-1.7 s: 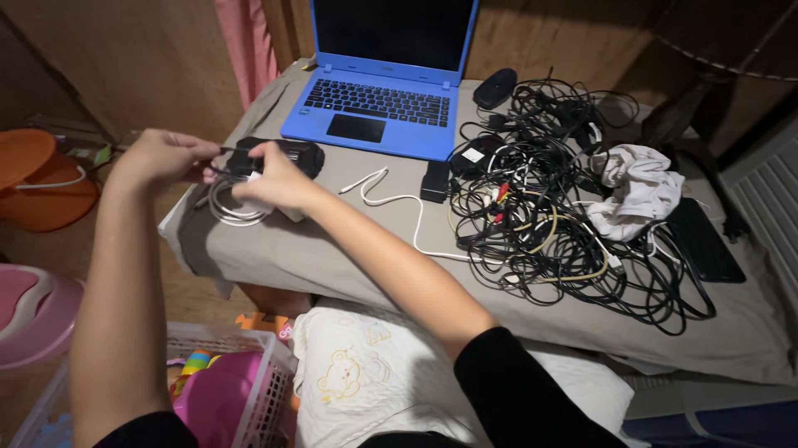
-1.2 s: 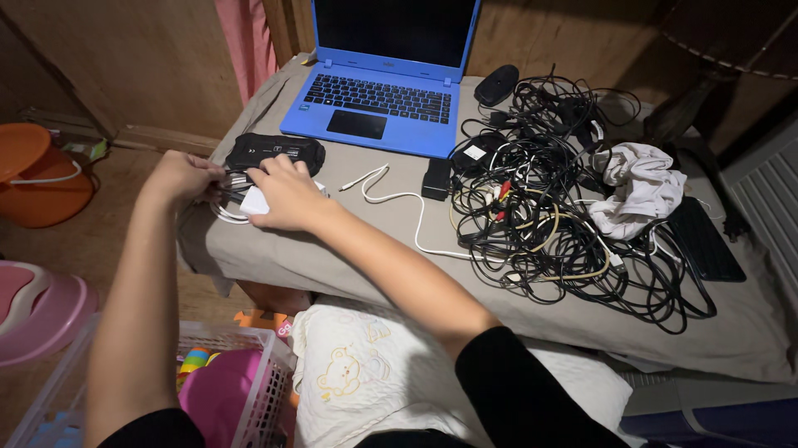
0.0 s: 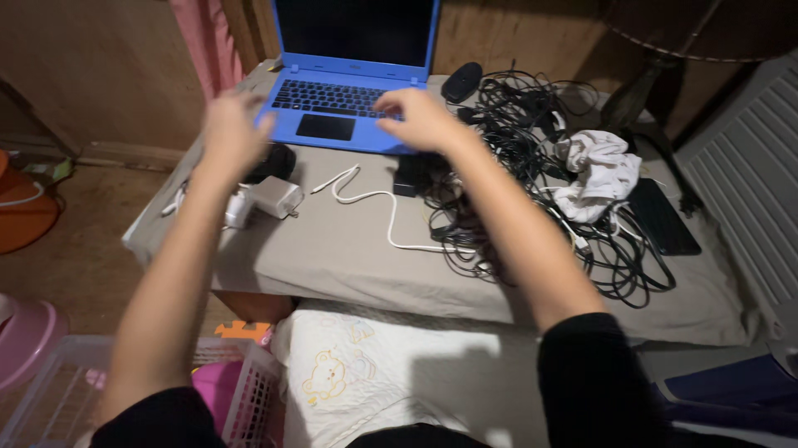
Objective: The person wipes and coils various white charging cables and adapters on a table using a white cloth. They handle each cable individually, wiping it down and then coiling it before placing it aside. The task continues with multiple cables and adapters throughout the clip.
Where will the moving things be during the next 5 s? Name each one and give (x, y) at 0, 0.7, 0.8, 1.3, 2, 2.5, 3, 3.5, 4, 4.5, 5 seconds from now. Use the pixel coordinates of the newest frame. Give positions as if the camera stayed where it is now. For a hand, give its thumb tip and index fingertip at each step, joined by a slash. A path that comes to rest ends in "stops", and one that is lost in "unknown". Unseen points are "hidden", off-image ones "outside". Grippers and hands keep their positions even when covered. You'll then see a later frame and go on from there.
white USB cable: (393, 205) (393, 205) (392, 204) (409, 181) (467, 37) (470, 50) (395, 22) (502, 53) (475, 109) (483, 132) (474, 127)
white cloth: (597, 172) (597, 172) (597, 172) (597, 172) (597, 172) (597, 172) (597, 172) (597, 172) (597, 172) (583, 169) (618, 94)
left hand: (269, 121)/(260, 102) (344, 179)/(367, 163) (354, 186)/(373, 167) (406, 116)/(398, 120) outside/(363, 12) (475, 33)/(485, 58) outside/(377, 2) (445, 84)/(444, 96) (519, 170)/(502, 170) (443, 73)/(444, 92) (450, 84)/(450, 101)
right hand: (380, 124)/(376, 107) (558, 156)/(552, 147) (547, 154)/(540, 146) (494, 121)/(486, 122) (541, 88)/(534, 101) (510, 70)/(487, 89) (542, 70)/(536, 79) (594, 43)/(583, 52) (586, 32)/(575, 36) (564, 154)/(602, 119) (665, 81)/(662, 66)

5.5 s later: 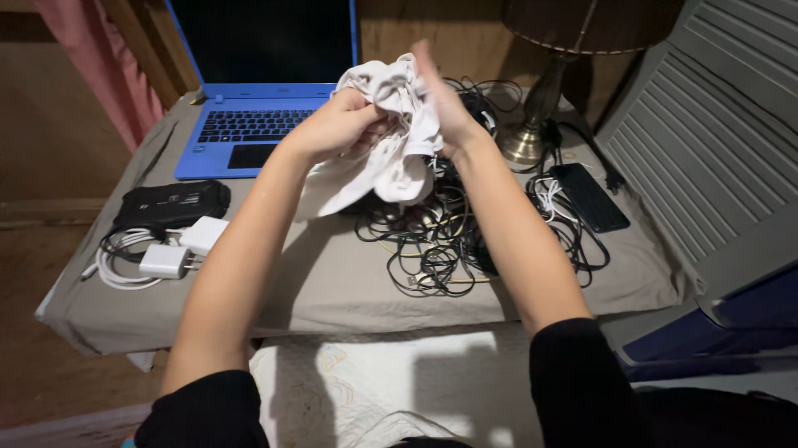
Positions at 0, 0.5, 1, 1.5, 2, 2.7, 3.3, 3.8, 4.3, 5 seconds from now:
white USB cable: (378, 122) (346, 139) (345, 116) (344, 94) (341, 91) (378, 138) (344, 82) (304, 84) (295, 190) (302, 146)
white cloth: (387, 134) (391, 139) (378, 143) (484, 156) (553, 145) (425, 103) (402, 161) (535, 137) (564, 131) (377, 157)
left hand: (390, 108)/(389, 125) (363, 85)/(366, 104) (361, 74)/(357, 89) (249, 57)/(242, 81) (139, 59)/(145, 80) (365, 76)/(362, 98) (305, 44)/(299, 76) (65, 51)/(81, 76) (127, 47)/(140, 75) (359, 72)/(353, 89)
right hand: (417, 54)/(381, 85) (399, 70)/(374, 78) (374, 90)/(358, 91) (468, 131)/(456, 124) (551, 119)/(554, 112) (453, 46)/(442, 54) (391, 119)/(379, 117) (529, 118)/(527, 106) (595, 85)/(577, 92) (378, 86)/(359, 105)

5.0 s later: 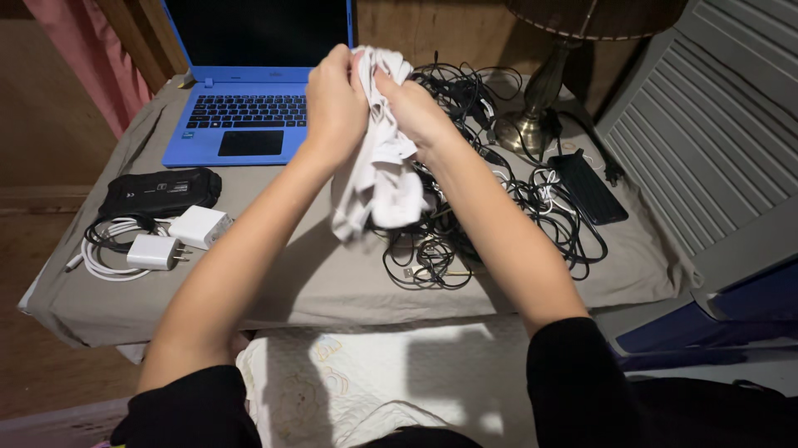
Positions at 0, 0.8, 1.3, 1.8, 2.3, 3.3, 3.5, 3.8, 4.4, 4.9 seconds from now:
white USB cable: (297, 135) (309, 53) (274, 74) (264, 167) (299, 119) (253, 61) (289, 112) (324, 142) (263, 185) (263, 185)
white cloth: (378, 143) (458, 154) (508, 143) (525, 146) stops
thin white charging cable: hidden hidden hidden hidden hidden hidden hidden (429, 153) (439, 141) (467, 73)
left hand: (359, 53)/(353, 71) outside/(163, 20) outside/(9, 34) (22, 30)/(50, 54) outside (264, 144)/(280, 151) (271, 161)/(273, 173) (271, 176)/(251, 163) (367, 170)/(353, 139) (407, 190)/(399, 130)
right hand: (379, 68)/(359, 89) (448, 109)/(437, 104) (506, 117)/(510, 100) (537, 97)/(541, 108) (315, 200)/(315, 172) (289, 109)/(282, 119) (328, 133)/(339, 148) (434, 154)/(446, 138) (441, 122)/(445, 126) (469, 47)/(466, 51)

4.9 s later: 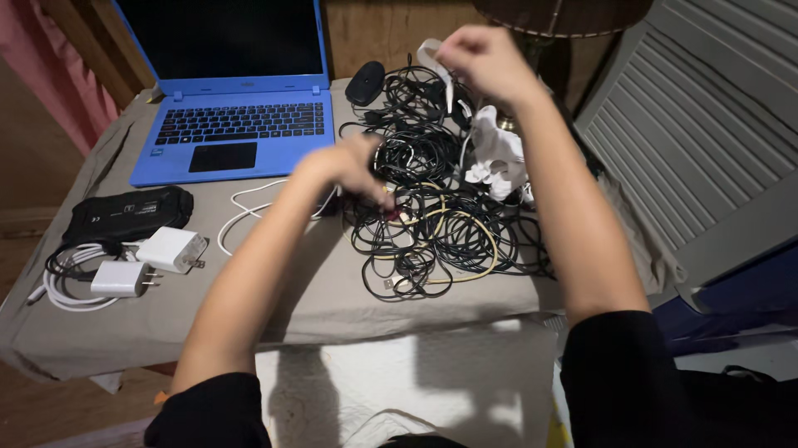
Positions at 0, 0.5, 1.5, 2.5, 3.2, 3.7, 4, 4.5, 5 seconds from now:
white cloth: (497, 154) (497, 154) (497, 154) (481, 150) (374, 124) (391, 156) (439, 151) (506, 129) (602, 70)
thin white charging cable: (443, 77) (361, 55) (403, 65) (412, 120) (378, 109) (349, 99) (329, 92) (314, 81) (317, 159)
left hand: (390, 198)/(379, 137) (288, 19)/(289, 43) (426, 122)/(417, 117) (354, 100)/(359, 114) (381, 121)/(384, 102) (336, 118)/(333, 128) (261, 72)/(256, 87) (128, 52)/(132, 69) (171, 72)/(174, 83)
right hand: (443, 51)/(440, 54) (419, 103)/(414, 106) (404, 21)/(386, 40) (490, 155)/(494, 135) (386, 69)/(362, 61) (383, 133)/(373, 133) (436, 138)/(427, 132) (510, 130)/(516, 119) (590, 79)/(598, 69)

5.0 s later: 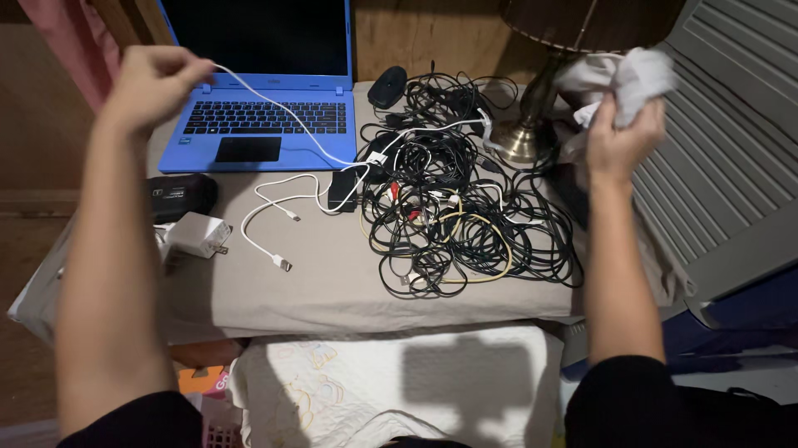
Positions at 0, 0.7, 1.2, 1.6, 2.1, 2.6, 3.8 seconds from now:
white cloth: (617, 87) (393, 143) (477, 152) (546, 154) (583, 115) (405, 151) (468, 145)
thin white charging cable: (337, 158) (336, 115) (336, 76) (332, 77) (377, 184) hidden (324, 84)
left hand: (208, 67)/(210, 78) (364, 86)/(361, 98) (218, 38)/(217, 53) (105, 35)/(111, 45) (266, 89)/(267, 94) (361, 76)/(354, 90) (201, 49)/(202, 65)
right hand: (606, 95)/(614, 86) (377, 108)/(368, 101) (466, 130)/(462, 124) (543, 128)/(544, 123) (601, 110)/(629, 99) (391, 114)/(378, 102) (458, 139)/(451, 122)

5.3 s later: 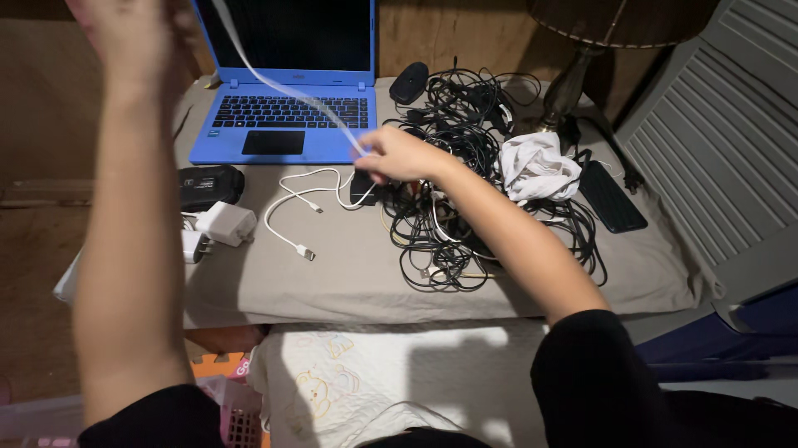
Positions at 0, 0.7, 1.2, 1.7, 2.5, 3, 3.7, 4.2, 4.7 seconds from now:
white cloth: (537, 167) (537, 167) (537, 167) (537, 167) (537, 167) (537, 167) (537, 167) (531, 162) (475, 104)
thin white charging cable: (305, 100) (344, 198) (263, 126) (315, 87) (319, 182) (254, 189) stops
short white cable: hidden hidden hidden (423, 147) (423, 147) (425, 138) (450, 15) (449, 112) (378, 162)
left hand: outside (248, 51)/(249, 73) outside/(61, 2) (250, 68)/(283, 100) (276, 178)/(264, 168) (368, 129)/(366, 121) (440, 69)/(439, 89) (386, 117)/(389, 126) (426, 111)/(423, 111)
right hand: (359, 171)/(356, 145) (372, 157)/(366, 120) (338, 166)/(341, 170) (303, 51)/(287, 61) (444, 126)/(436, 126) (446, 125)/(445, 125) (516, 22)/(512, 34) (527, 167)/(531, 142) (474, 71)/(466, 61)

